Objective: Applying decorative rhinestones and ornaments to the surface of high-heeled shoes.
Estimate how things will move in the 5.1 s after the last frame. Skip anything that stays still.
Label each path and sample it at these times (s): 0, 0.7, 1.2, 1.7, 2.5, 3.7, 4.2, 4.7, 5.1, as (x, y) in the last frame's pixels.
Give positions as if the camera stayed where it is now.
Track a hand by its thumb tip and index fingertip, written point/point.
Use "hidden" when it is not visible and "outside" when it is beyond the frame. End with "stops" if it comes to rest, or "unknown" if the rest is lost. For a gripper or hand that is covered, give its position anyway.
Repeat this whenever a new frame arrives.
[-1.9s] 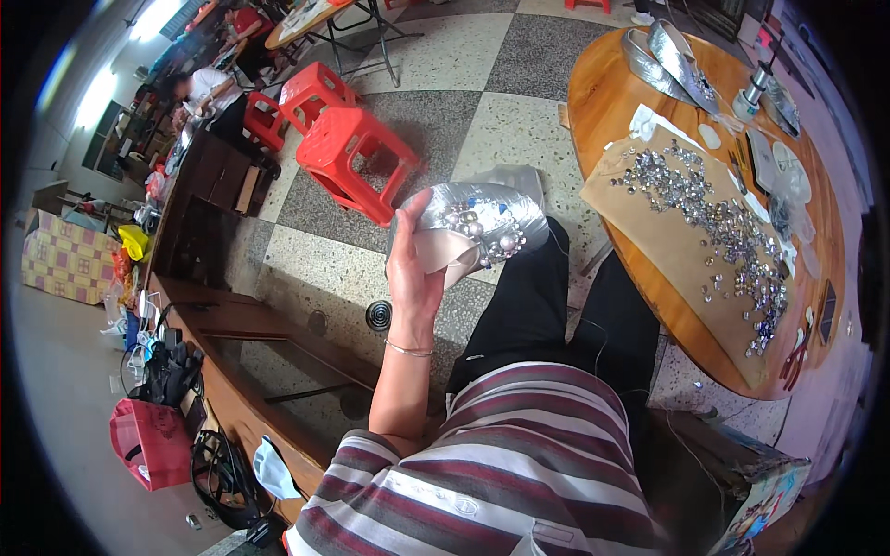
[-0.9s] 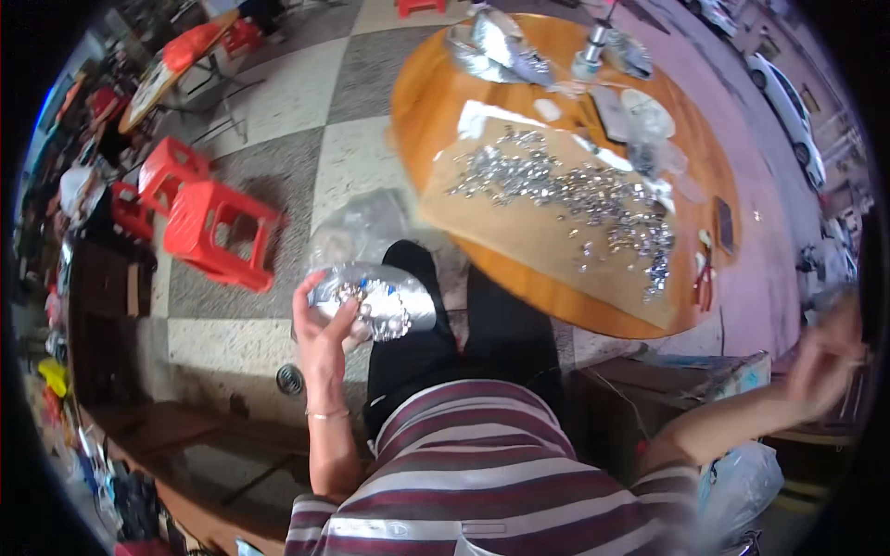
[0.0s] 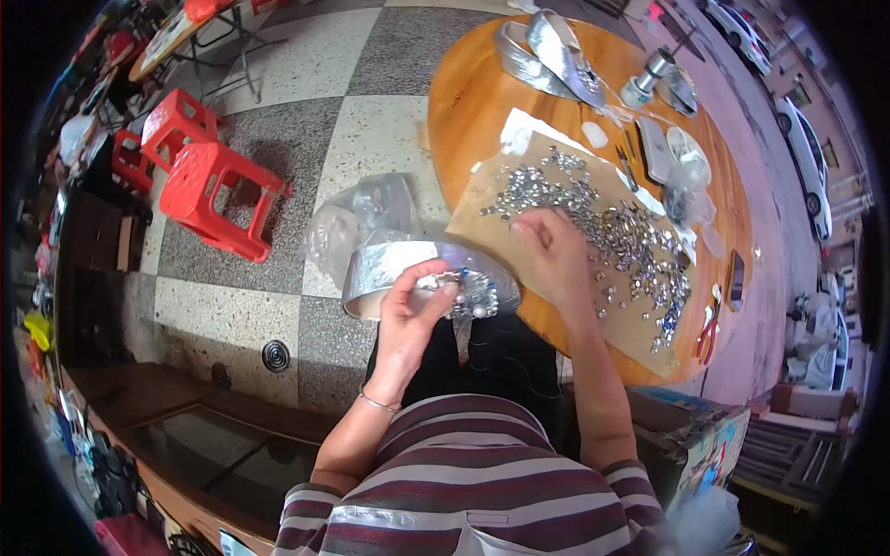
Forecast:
silver shoe upper with rhinestone ornament: (434, 275) (372, 303) (352, 309) (346, 306) (358, 307) (369, 305) (370, 303) (364, 304) (379, 309)
left hand: (449, 291)/(445, 270) (399, 313)/(410, 307) (404, 335)/(412, 327) (400, 336)/(408, 327) (398, 329)/(411, 324) (416, 327)/(425, 329) (414, 329)/(430, 335) (414, 338)/(424, 339) (434, 345)/(433, 331)
right hand: (521, 232)/(519, 228) (436, 317)/(430, 302) (432, 335)/(428, 321) (425, 339)/(417, 318) (426, 331)/(420, 310) (428, 339)/(428, 311) (424, 346)/(429, 312) (420, 354)/(419, 320) (457, 335)/(448, 319)

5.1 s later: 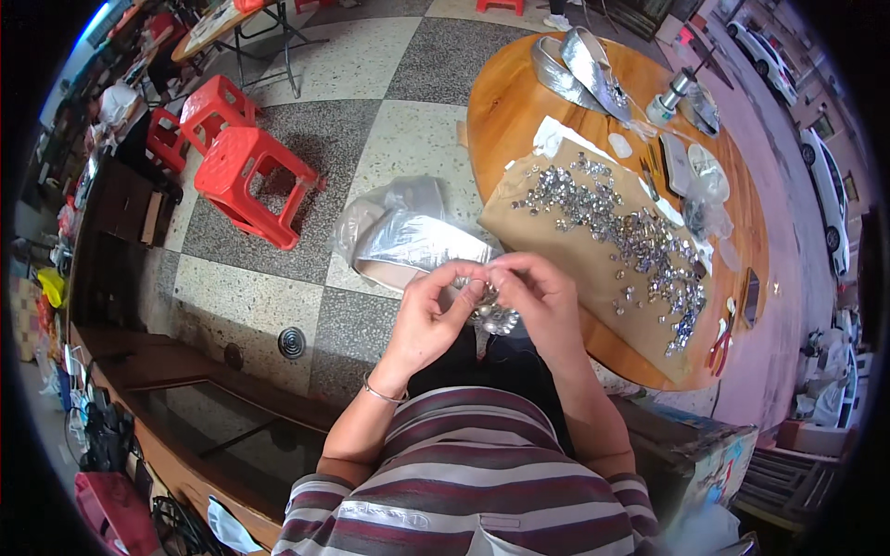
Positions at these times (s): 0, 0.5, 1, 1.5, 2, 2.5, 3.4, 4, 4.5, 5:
silver shoe upper with rhinestone ornament: (437, 253) (453, 270) (467, 277) (483, 287) (467, 279) (429, 270) (421, 277) (420, 266) (423, 268) (432, 262)
needle with white thread: hidden hidden hidden (520, 368) (507, 364) (523, 375) (476, 323) (475, 307) (458, 298) (464, 292)
left hand: (480, 290)/(479, 278) (456, 291)/(435, 250) (429, 297)/(390, 224) (449, 315)/(397, 248) (481, 313)/(438, 246) (420, 259)/(411, 238) (439, 289)/(425, 283) (448, 292)/(423, 281) (453, 300)/(426, 285) (462, 304)/(432, 289)
right hand: (502, 277)/(495, 264) (584, 298)/(582, 292) (529, 279)/(526, 281) (541, 264)/(537, 264) (519, 271)/(518, 267) (565, 265)/(557, 261) (490, 320)/(482, 319) (491, 314)/(484, 304) (471, 305)/(469, 298) (475, 310)/(479, 302)

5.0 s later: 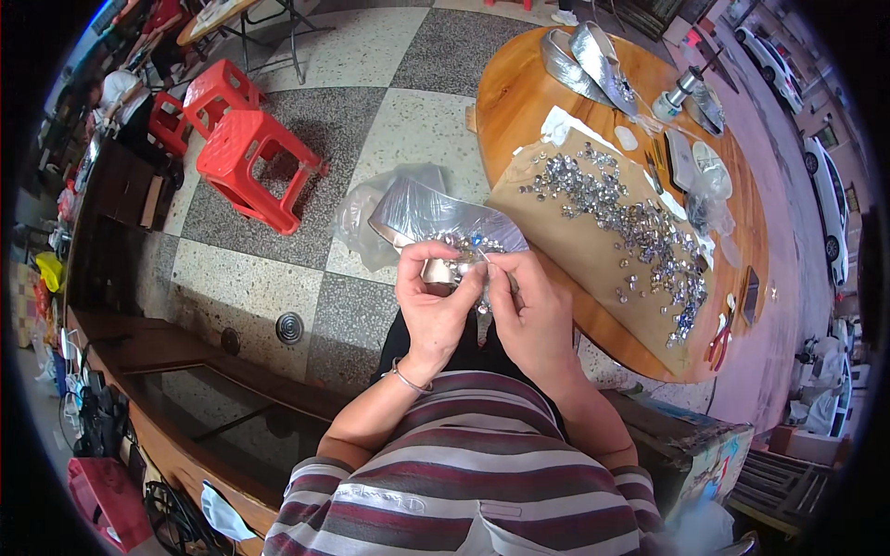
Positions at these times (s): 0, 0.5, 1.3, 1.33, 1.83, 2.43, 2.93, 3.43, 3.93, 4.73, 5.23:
silver shoe upper with rhinestone ornament: (452, 227) (462, 231) (455, 230) (454, 225) (506, 316) (295, 293) (188, 278) (172, 292) (183, 290) (317, 345) (415, 347)
needle with white thread: (484, 257) (493, 260) hidden hidden hidden (556, 299) (445, 276) (432, 293) (465, 284) (475, 431) (500, 475)
left hand: (480, 270)/(451, 254) (488, 269)/(458, 257) (495, 267)/(487, 257) (485, 259)/(474, 247) (493, 338)/(470, 264) (278, 314)/(262, 227) (173, 291)/(161, 235) (153, 301)/(149, 256) (173, 293)/(161, 254) (321, 367)/(281, 288) (412, 396)/(385, 304)
right hand: (494, 275)/(498, 267) (502, 280)/(509, 270) (510, 328)/(523, 300) (497, 355)/(509, 323) (534, 296)/(509, 279) (784, 362)/(794, 352) (777, 319)/(784, 309) (793, 312)/(798, 300) (816, 320)/(819, 307) (630, 360)/(626, 340) (463, 371)/(450, 354)

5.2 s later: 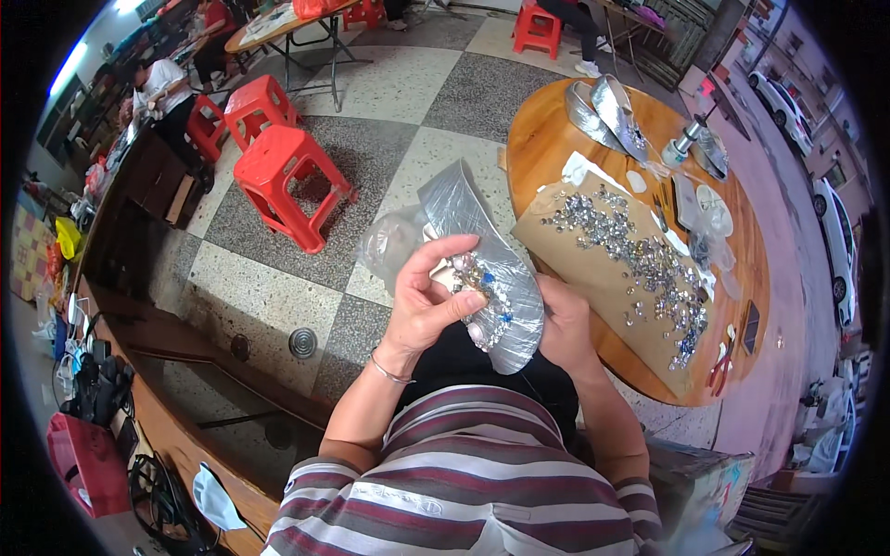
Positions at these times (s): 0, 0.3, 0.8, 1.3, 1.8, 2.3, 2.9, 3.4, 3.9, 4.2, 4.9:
silver shoe upper with rhinestone ornament: (487, 267) (484, 266) (501, 286) (495, 291) (503, 291) (512, 291) (491, 288) (458, 286) (438, 284) (448, 287) (454, 290)
left hand: (481, 302)/(469, 240) (488, 323)/(476, 266) (489, 334)/(482, 274) (495, 333)/(483, 268) (495, 333)/(484, 269) (501, 333)/(485, 271) (494, 322)/(485, 269) (473, 328)/(465, 272) (469, 330)/(459, 273) (473, 336)/(466, 277) (475, 335)/(472, 279)
right hand: (511, 301)/(505, 285) (522, 309)/(513, 294) (528, 322)/(519, 313) (518, 319)/(514, 307) (522, 317)/(520, 301) (531, 316)/(529, 303) (511, 317)/(506, 295) (491, 328)/(485, 296) (494, 327)/(496, 292) (498, 326)/(492, 303) (495, 335)/(491, 301)

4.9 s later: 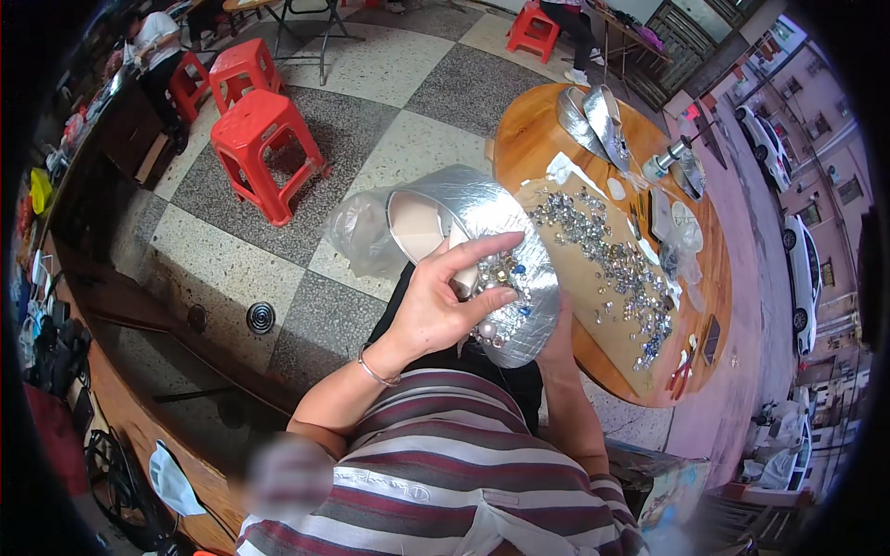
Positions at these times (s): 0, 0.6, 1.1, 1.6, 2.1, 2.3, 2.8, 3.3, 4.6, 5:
silver shoe upper with rhinestone ornament: (494, 250) (484, 253) (514, 300) (552, 311) (495, 321) (332, 248) (328, 179) (465, 229) (489, 237) (493, 241)
needle with white thread: hidden hidden hidden (571, 309) (594, 303) (506, 302) (518, 314) (511, 256) (523, 283) (535, 285)
left hand: (509, 297)/(515, 241) (507, 292)/(511, 240) (516, 316)/(528, 264) (560, 332)/(574, 289) (496, 290)/(502, 274) (334, 202)/(337, 206) (292, 156)/(309, 146) (469, 246)/(466, 203) (498, 277)/(487, 218) (505, 286)/(497, 227)
right hand: (520, 302)/(516, 270) (559, 277)/(569, 250) (622, 277)/(619, 266) (579, 321)/(581, 313) (759, 309)/(762, 298) (804, 391)/(803, 385) (791, 403)/(789, 404) (533, 253)/(529, 250) (540, 285)/(535, 286) (550, 289)/(542, 288)

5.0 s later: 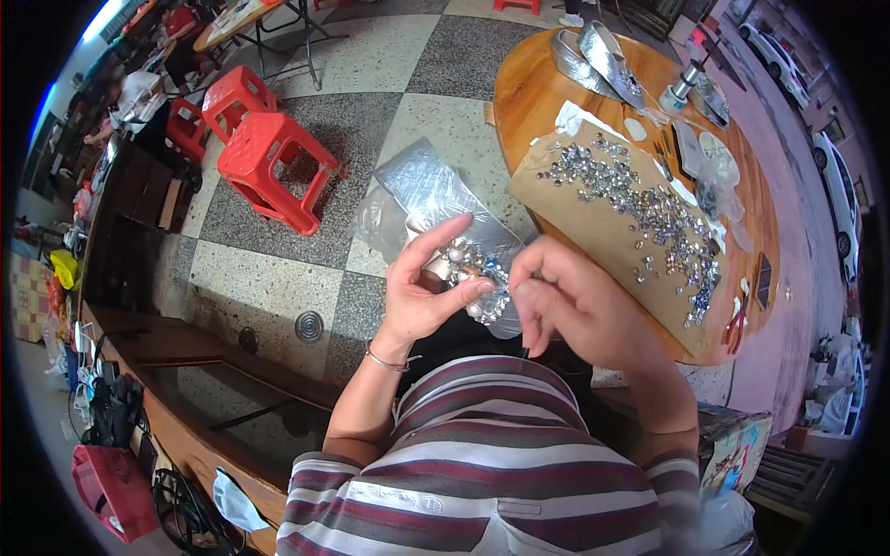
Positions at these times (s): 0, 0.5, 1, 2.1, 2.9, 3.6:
silver shoe upper with rhinestone ornament: (459, 239) (452, 232) (456, 231) (477, 256) (477, 254) (456, 248)
needle with white thread: (508, 292) (498, 309) (503, 307) (520, 290) (542, 303) (536, 303)
left hand: (485, 289)/(460, 221) (477, 268)/(435, 203) (481, 271)/(439, 210) (501, 311)/(466, 241) (512, 326)/(479, 277) (503, 321)/(478, 289)
right hand: (527, 295)/(517, 294) (520, 311)/(517, 308) (521, 310)/(516, 309) (560, 303)/(537, 292) (579, 320)/(557, 301) (572, 322)/(553, 302)

